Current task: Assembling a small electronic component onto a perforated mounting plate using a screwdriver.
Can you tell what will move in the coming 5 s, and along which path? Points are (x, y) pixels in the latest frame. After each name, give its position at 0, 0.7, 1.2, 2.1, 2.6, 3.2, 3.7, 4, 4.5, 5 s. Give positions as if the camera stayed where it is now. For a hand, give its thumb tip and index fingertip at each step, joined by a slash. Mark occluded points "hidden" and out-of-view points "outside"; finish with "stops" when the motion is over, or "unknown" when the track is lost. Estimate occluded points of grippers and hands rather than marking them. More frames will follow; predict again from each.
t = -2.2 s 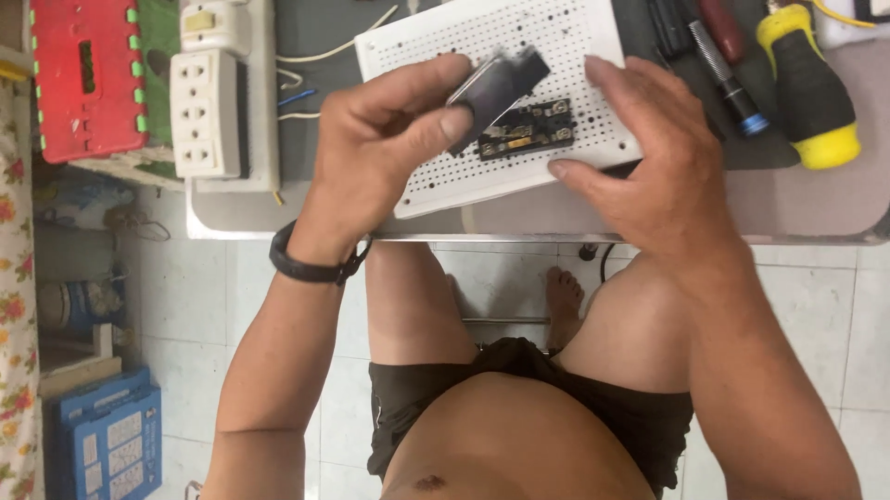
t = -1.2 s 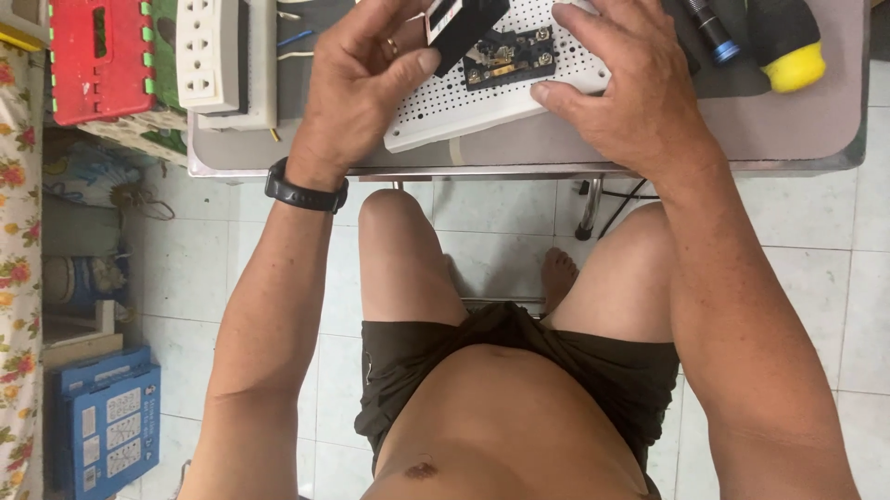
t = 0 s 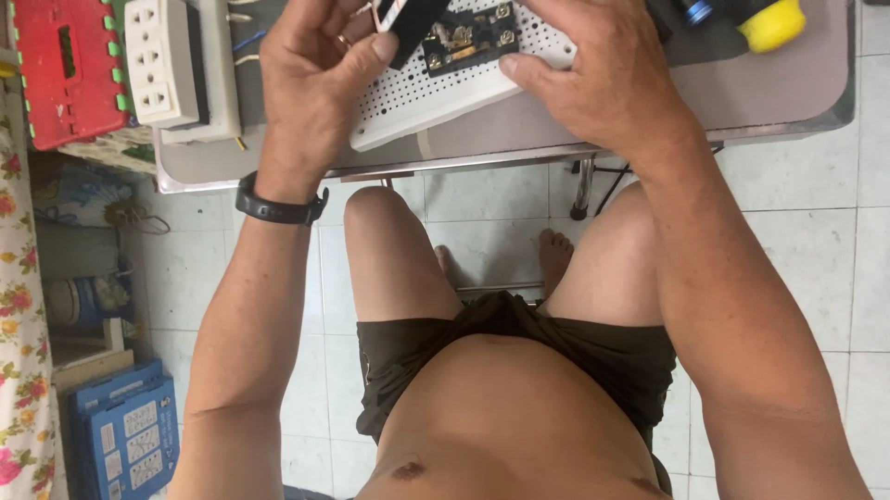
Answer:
black circuit breaker cover with label: (412, 19) (459, 5) (456, 18) (481, 34) (474, 32) (470, 63) (458, 24) (457, 22) (459, 60) (407, 24)
black circuit breaker base with metal contacts: (470, 39) (470, 39) (470, 39) hidden hidden (479, 91) (471, 52) (472, 53) (472, 91) (435, 49)
left hand: (391, 35)/outside (433, 47)/outside (442, 59)/outside (464, 73)/(452, 44) (460, 55)/(463, 1) (471, 115)/(475, 34) (454, 65)/outside (457, 62)/outside (449, 97)/(448, 10) (423, 49)/outside
right hand: (516, 57)/(519, 11) (512, 60)/outside (509, 65)/outside (498, 68)/(511, 26) (507, 61)/(492, 4) (503, 90)/(484, 18) (471, 62)/outside (471, 63)/outside (475, 78)/(468, 10) outside

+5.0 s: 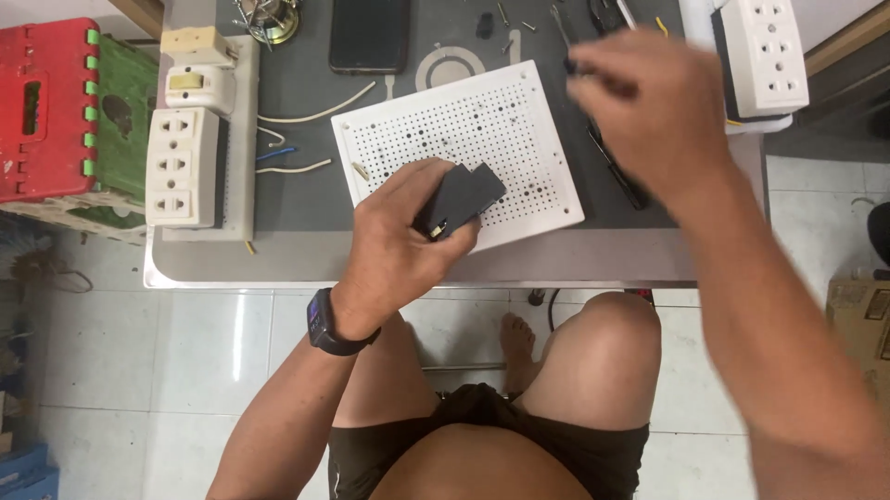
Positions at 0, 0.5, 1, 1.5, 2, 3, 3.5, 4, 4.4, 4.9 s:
black circuit breaker cover with label: (456, 197) (423, 154) (427, 152) (425, 158) (449, 161) (454, 190) (429, 145) (419, 143) (423, 143) (432, 145)
black circuit breaker base with metal contacts: (469, 208) (436, 162) (436, 159) (434, 171) (459, 171) (461, 203) (431, 146) (419, 145) (423, 147) (436, 149)
left hand: (467, 217)/(461, 176) (437, 177)/(428, 189) (434, 172)/(433, 184) (446, 178)/(441, 184) (470, 177)/(466, 189) (479, 187)/(463, 208) (442, 126)/(459, 138) (426, 124)/(448, 132) (430, 125)/(450, 133) (452, 129)/(454, 131)
right hand: (575, 83)/(569, 58) (539, 16)/(542, 37) (479, 104)/(479, 101) (454, 135)/(469, 137) (478, 135)/(483, 106) (483, 161)/(467, 146) (522, 38)/(517, 48) (520, 27)/(514, 35) (471, 179)/(462, 183) (463, 182)/(466, 207)

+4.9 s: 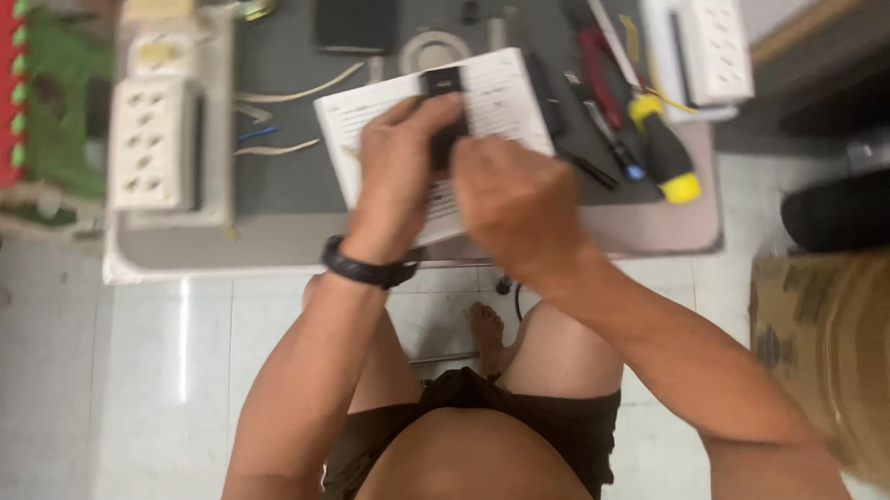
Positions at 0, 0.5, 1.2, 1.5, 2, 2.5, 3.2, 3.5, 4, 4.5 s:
black circuit breaker cover with label: (439, 117) (444, 119) (444, 120) (449, 124) (452, 125) (454, 125) (453, 124) (453, 126) stops
black circuit breaker base with metal contacts: (446, 119) (450, 120) (453, 119) (458, 124) (462, 127) stops
small black screwdriver: (591, 169) (588, 169) (590, 207) (612, 178) (552, 194) (538, 190) (535, 205) (534, 197) (530, 191) hidden
small metal screw: (437, 79) (446, 77) (445, 83) (450, 87) (457, 92) (459, 93) (454, 90) (454, 92) (462, 96) (460, 98)
left hand: (460, 101)/(460, 104) (461, 98)/(465, 95) (464, 102)/(469, 103) (469, 105)/(471, 112) (473, 110)/(476, 113) (474, 112)/(477, 116) (470, 109)/(478, 115) (471, 112)/(476, 116) (476, 116)/(478, 123) (476, 119)/(477, 131)
right hand: (475, 151)/(475, 177) (600, 187)/(604, 158) (593, 205)/(599, 204) (620, 176)/(615, 179) (573, 191)/(573, 191) (545, 185)/(549, 185) (540, 198)/(544, 204) (540, 189)/(543, 193) (522, 177)/(546, 193) (495, 154)/(561, 187)

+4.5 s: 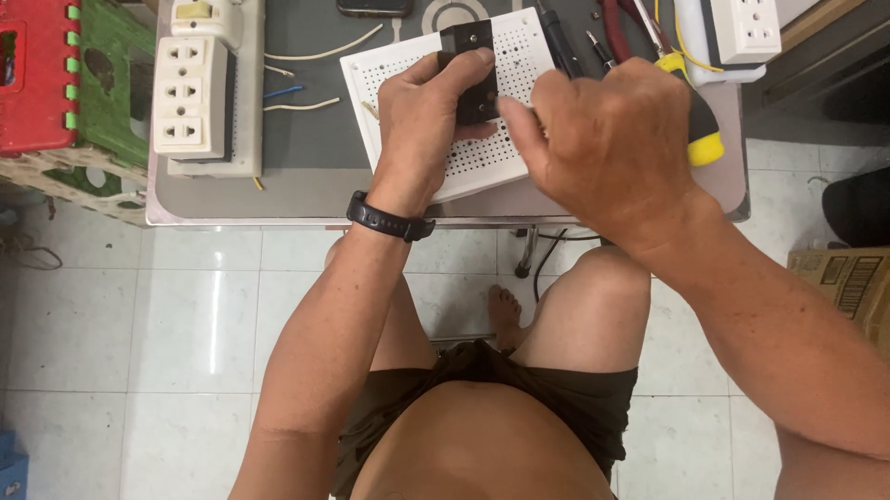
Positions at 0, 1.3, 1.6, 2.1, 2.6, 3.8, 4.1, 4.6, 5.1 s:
small black screwdriver: hidden (514, 114) (526, 119) (520, 130) (523, 119) (522, 115) (527, 100) (537, 70) (533, 59)
right hand: (507, 98)/(571, 128) (502, 113)/(559, 119) (505, 118)/(560, 127) (518, 127)/(545, 135) (503, 118)/(552, 129) (514, 119)/(537, 111) (506, 108)/(541, 127) (535, 66)/(546, 65) (525, 55)/(542, 57)

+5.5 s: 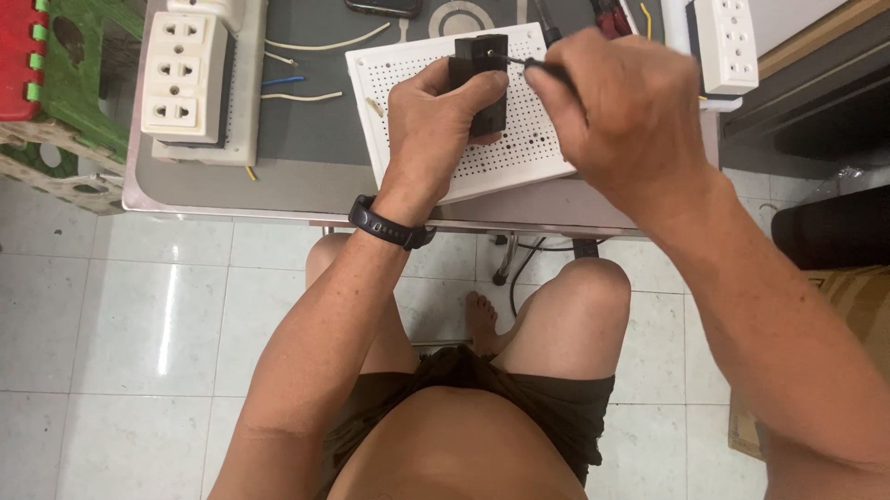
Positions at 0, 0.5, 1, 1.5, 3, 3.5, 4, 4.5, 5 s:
black circuit breaker base with metal contacts: (487, 86) (484, 85) (482, 84) (482, 85) (480, 79) (474, 76) (477, 82) (483, 84) (464, 85)
small black screwdriver: (545, 68) (543, 77) (542, 58) (528, 57) (518, 48) (507, 56) (515, 77) (523, 99) (532, 122)
small metal screw: (489, 54) hidden hidden hidden hidden hidden hidden hidden (463, 43)
left hand: (501, 77)/(496, 79) (499, 77)/(494, 80) (495, 77)/(492, 81) (496, 77)/(492, 79) (494, 73)/(494, 72) (487, 69)/(486, 67) (490, 76)/(490, 71) (481, 56)/(490, 84) (435, 46)/(478, 65)
right hand: (531, 68)/(559, 78) (518, 64)/(572, 88) (535, 66)/(568, 54) (534, 54)/(584, 75) (514, 46)/(536, 38) (485, 51)/(548, 59) unknown

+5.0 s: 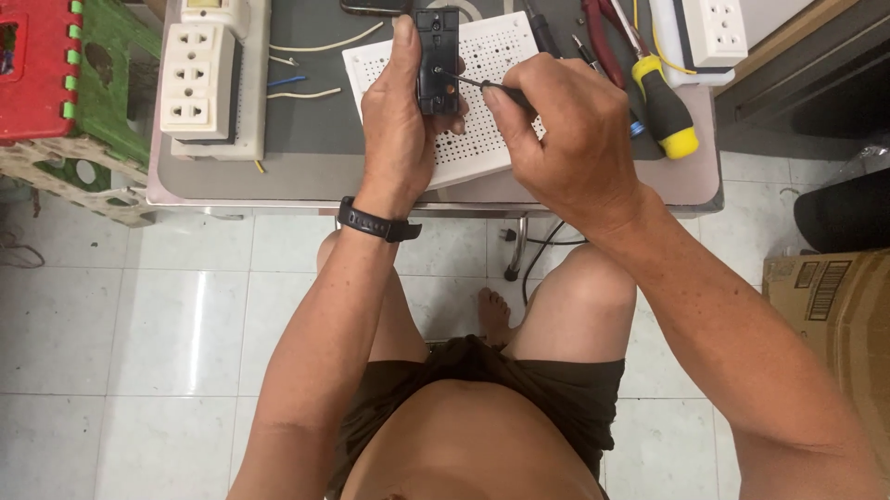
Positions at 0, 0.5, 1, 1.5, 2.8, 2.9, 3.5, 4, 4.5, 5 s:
black circuit breaker cover with label: (437, 61) (452, 66) (460, 71) (456, 55) (440, 64) (441, 63) (446, 56) (453, 58) (468, 79) (477, 75)
black circuit breaker base with metal contacts: (439, 62) (457, 68) (468, 72) (464, 58) (444, 65) (446, 63) (454, 67) (462, 71) (477, 88) (486, 87)
large yellow and black screwdriver: (652, 83) (652, 83) (652, 83) (652, 83) (668, 153) (674, 173) (636, 187) (626, 178) (632, 167) (630, 195)
left hand: (406, 24)/(454, 45) (456, 41)/(460, 78) (467, 42)/(461, 88) (456, 39)/(462, 62) (414, 43)/(446, 25) (417, 43)/(446, 25) (434, 47)/(447, 23) (457, 58)/(451, 28) (484, 79)/(477, 84) (492, 77)/(477, 91)
right hand: (498, 84)/(517, 98) (489, 74)/(527, 93) (505, 85)/(536, 89) (578, 76)/(584, 94) (693, 220)/(720, 165) (702, 240)/(734, 194) (677, 250)/(699, 199) (677, 255)/(665, 211) (674, 216)/(674, 172) (647, 232)/(668, 219)

